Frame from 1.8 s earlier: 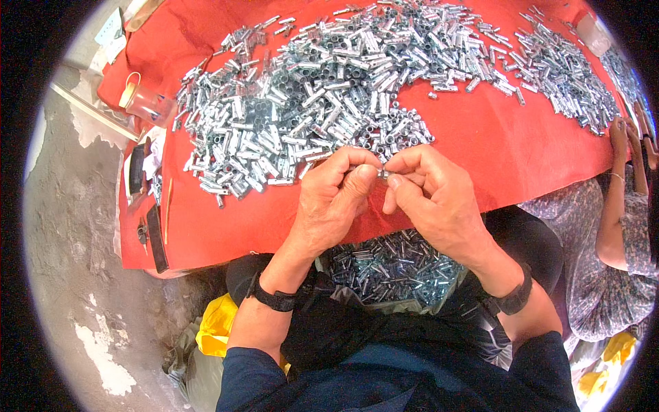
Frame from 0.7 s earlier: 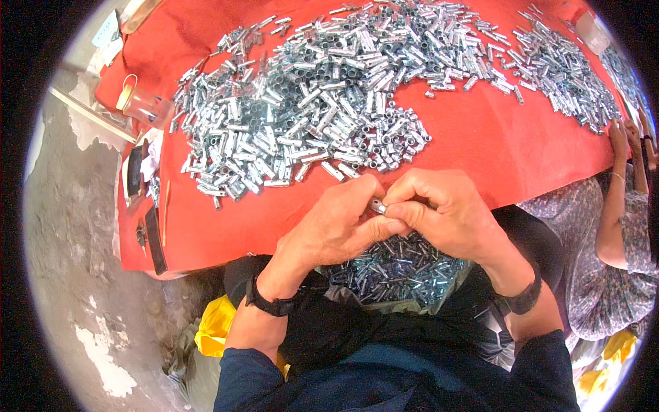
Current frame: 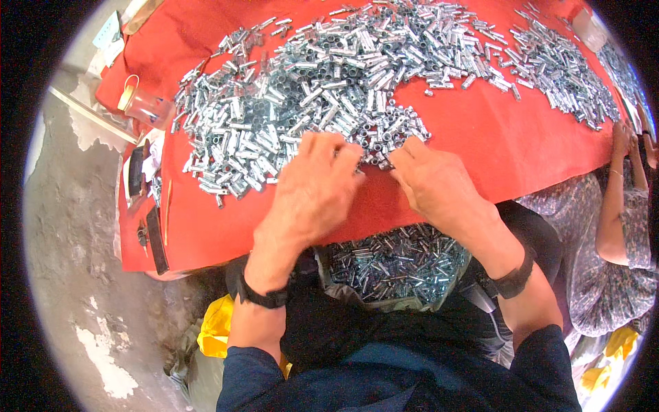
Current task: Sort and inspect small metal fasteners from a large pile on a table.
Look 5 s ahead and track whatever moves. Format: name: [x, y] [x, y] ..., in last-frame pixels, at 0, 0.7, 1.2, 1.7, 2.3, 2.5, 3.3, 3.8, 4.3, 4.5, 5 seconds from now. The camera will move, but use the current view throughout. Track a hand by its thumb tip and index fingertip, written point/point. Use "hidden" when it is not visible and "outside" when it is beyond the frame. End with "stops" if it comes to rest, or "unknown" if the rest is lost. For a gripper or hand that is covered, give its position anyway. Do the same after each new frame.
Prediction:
silver metal sleeve fastener: hidden [373, 164] [381, 171] [385, 181] hidden hidden hidden hidden hidden hidden hidden
silver metal sleeve fastener: hidden hidden hidden hidden hidden [358, 167] [366, 168] [374, 172] [377, 179] [379, 201] hidden
left hand: [366, 188]/[363, 155] [366, 172]/[366, 158] [374, 181]/[375, 167] [379, 191]/[381, 176] [391, 221]/[395, 197] [344, 174]/[351, 153] [360, 178]/[362, 162] [370, 182]/[371, 165] [379, 192]/[375, 170] [387, 214]/[377, 188] [362, 190]/[364, 174]
right hand: [398, 173]/[401, 165] [402, 167]/[408, 164] [394, 170]/[392, 170] [395, 178]/[395, 184] [404, 167]/[400, 163] [400, 174]/[393, 167] [394, 168]/[399, 162] [394, 170]/[391, 169] [392, 183]/[393, 182] [390, 194]/[392, 201] [423, 157]/[425, 154]

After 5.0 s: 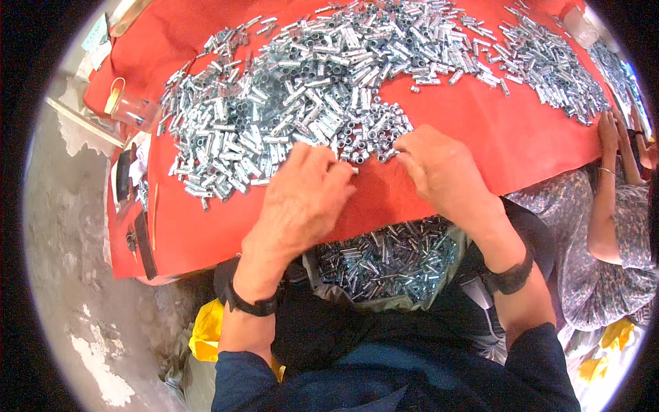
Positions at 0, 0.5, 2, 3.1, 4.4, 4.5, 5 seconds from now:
silver metal sleeve fastener: hidden [357, 170] [354, 176] [361, 183] hidden hidden hidden
left hand: [345, 191]/[347, 175] [341, 175]/[349, 168] [374, 190]/[359, 172] [358, 195]/[355, 174] [370, 226]/[359, 224] [374, 235]/[364, 231] [310, 143]/[336, 103]
right hand: [407, 156]/[410, 153] [409, 161]/[410, 154] [368, 176]/[369, 182] [375, 184]/[373, 180] [393, 165]/[399, 165] [394, 160]/[401, 157] [390, 160]/[399, 147]

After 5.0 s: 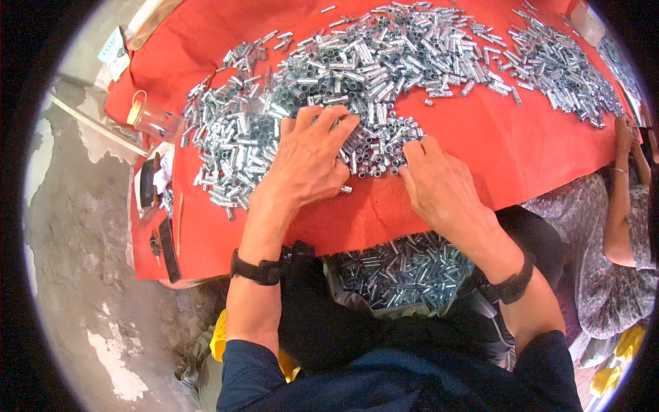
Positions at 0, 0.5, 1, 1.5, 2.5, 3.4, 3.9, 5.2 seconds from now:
silver metal sleeve fastener: hidden hidden hidden [364, 178] [363, 174] [379, 217] hidden hidden
left hand: [332, 157]/[355, 118] [347, 175]/[359, 145] [343, 189]/[349, 166] [353, 189]/[361, 170] [362, 166]/[351, 162] [392, 231]/[381, 214] [352, 173]/[355, 154] [375, 188]/[377, 175]
right hand: [408, 172]/[416, 160] [415, 174]/[413, 168] [413, 179]/[415, 170] [392, 185]/[402, 184] [387, 183]/[385, 175] [396, 187]/[400, 197] [404, 189]/[401, 182] [397, 180]/[394, 174]

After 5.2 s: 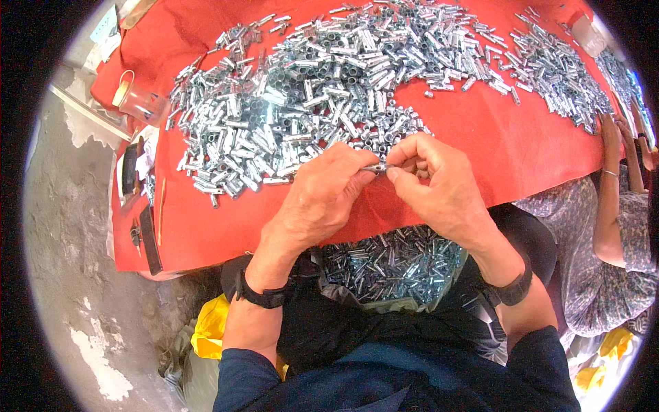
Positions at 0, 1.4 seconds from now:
left hand: [371, 177]/[373, 163] [355, 164]/[358, 151]
right hand: [394, 169]/[392, 163] [408, 163]/[406, 154]

